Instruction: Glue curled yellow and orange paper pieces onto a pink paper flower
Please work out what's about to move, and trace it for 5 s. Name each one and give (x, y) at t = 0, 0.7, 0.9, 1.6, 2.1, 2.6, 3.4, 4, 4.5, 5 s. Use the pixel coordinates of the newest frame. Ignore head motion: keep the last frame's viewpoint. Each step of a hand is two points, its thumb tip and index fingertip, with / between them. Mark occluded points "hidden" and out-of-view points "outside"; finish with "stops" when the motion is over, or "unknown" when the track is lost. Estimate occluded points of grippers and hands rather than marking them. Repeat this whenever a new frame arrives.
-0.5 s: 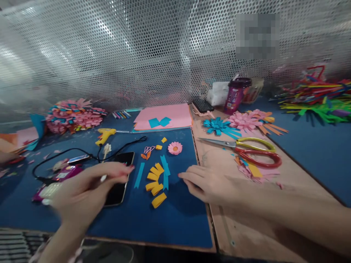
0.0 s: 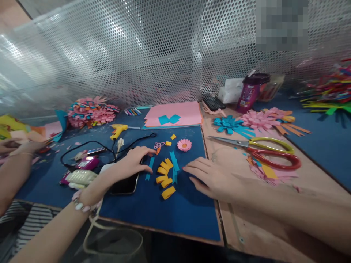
teal notched paper strip: (150, 168) (134, 205) (140, 198) (189, 204) (192, 188) (191, 166) stops
teal notched paper strip: (174, 161) (172, 158) (176, 158) (192, 163) (202, 160) (198, 160) stops
teal notched paper strip: (175, 175) (175, 175) (175, 175) (175, 175) (175, 175) (175, 175) (175, 175) (175, 175) (187, 167) (188, 167)
left hand: (153, 170)/(156, 153) (146, 210)/(133, 173) (152, 204)/(141, 171) (193, 203)/(194, 176) (193, 216)/(197, 190) (186, 167)/(195, 161) (178, 173)/(178, 149) (178, 169)/(180, 139) (188, 169)/(192, 149) (188, 172)/(193, 157)
right hand: (193, 178)/(183, 171) (183, 179)/(173, 171) (187, 180)/(177, 173) (205, 182)/(191, 177) (209, 179)/(197, 173) (204, 189)/(187, 178) (220, 185)/(206, 173) (226, 178)/(207, 167) (216, 183)/(197, 172) (219, 183)/(200, 170)

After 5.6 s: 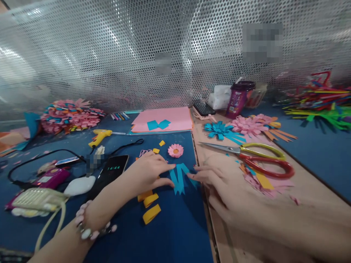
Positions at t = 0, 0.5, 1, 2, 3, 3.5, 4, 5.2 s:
pink paper flower: (175, 150) (175, 150) (175, 150) (175, 150) (175, 150) (175, 150) (172, 155) (161, 154)
teal notched paper strip: (180, 179) (180, 181) (183, 192) (186, 200) (182, 179) (179, 177) stops
left hand: (175, 186)/(176, 167) (178, 190)/(179, 165) (176, 187)/(180, 167) (178, 189)/(182, 171) (177, 191)/(180, 181) (171, 168)/(175, 165) (160, 152)/(163, 152) (159, 151)/(161, 148)
right hand: (214, 192)/(193, 179) (201, 204)/(184, 185) (203, 203)/(188, 193) (213, 243)/(202, 233) (204, 191)/(192, 186) (195, 170)/(185, 166) (183, 157)/(177, 157) (158, 137)/(149, 136)

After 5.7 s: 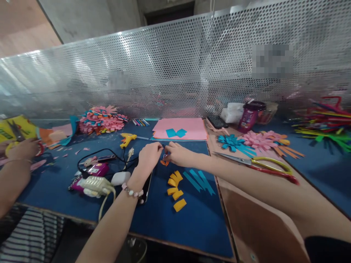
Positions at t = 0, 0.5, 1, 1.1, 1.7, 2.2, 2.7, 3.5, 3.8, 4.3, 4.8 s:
small curled orange paper piece: hidden hidden (177, 153) (178, 152) (183, 149) (181, 149) (183, 150) (190, 151) (188, 151) (188, 151) (188, 148)
left hand: (163, 149)/(163, 149) (167, 150)/(168, 152) (176, 155)/(178, 157) (177, 154)/(179, 157) (181, 156)/(181, 154) (181, 151)/(181, 152) (182, 153)/(182, 153) (184, 162)/(182, 154) (183, 161)/(185, 156) (184, 160)/(186, 155) (185, 159)/(186, 153)
right hand: (169, 160)/(166, 161) (173, 159)/(172, 159) (181, 148)/(178, 148) (180, 147)/(179, 149) (185, 147)/(185, 149) (183, 149)/(182, 148) (183, 151)/(183, 149) (191, 148)/(191, 149) (189, 150)/(188, 152) (188, 149)/(186, 150) (188, 146)/(187, 147)

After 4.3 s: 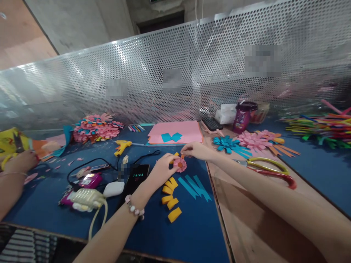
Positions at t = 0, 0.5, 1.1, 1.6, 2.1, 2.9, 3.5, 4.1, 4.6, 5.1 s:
yellow hot glue gun: (123, 145) (123, 145) (123, 145) (131, 135) (138, 125) (193, 139) (187, 151) (182, 157) stops
small curled orange paper piece: (183, 156) (183, 153) (174, 151) (181, 142) (175, 147) (159, 140) stops
left hand: (178, 166)/(181, 160) (179, 165)/(181, 158) (177, 155)/(178, 154) unknown
right hand: (182, 154)/(181, 155) (182, 150)/(182, 152) (176, 150)/(174, 150) (183, 144)/(179, 142) (176, 148)/(172, 149) (185, 144)/(181, 148) (180, 156)/(176, 159) (175, 166)/(172, 167) stops

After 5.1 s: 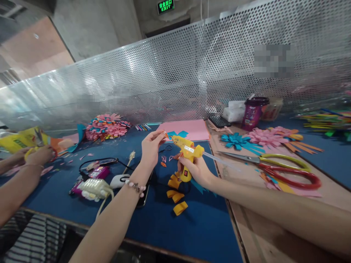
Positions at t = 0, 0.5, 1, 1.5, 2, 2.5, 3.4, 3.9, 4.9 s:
left hand: (165, 134)/(164, 131) (164, 133)/(162, 130) (164, 132)/(159, 126) (164, 133)/(160, 126) (164, 132)/(160, 127) (165, 133)/(161, 128) (165, 133)/(160, 126) stops

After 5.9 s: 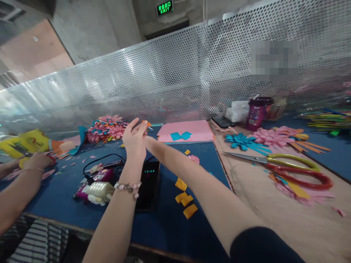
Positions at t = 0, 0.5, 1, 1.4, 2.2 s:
yellow hot glue gun: (150, 148) (132, 146) stops
pink paper flower: (194, 159) (194, 159) (194, 159) (195, 162) (204, 160)
small curled orange paper piece: (149, 125) (164, 131) (192, 141) (206, 148) (204, 154)
left hand: (146, 123)/(138, 118) (163, 132)/(157, 125) (189, 152)/(186, 146) (193, 162)/(188, 157) (194, 157)/(195, 157)

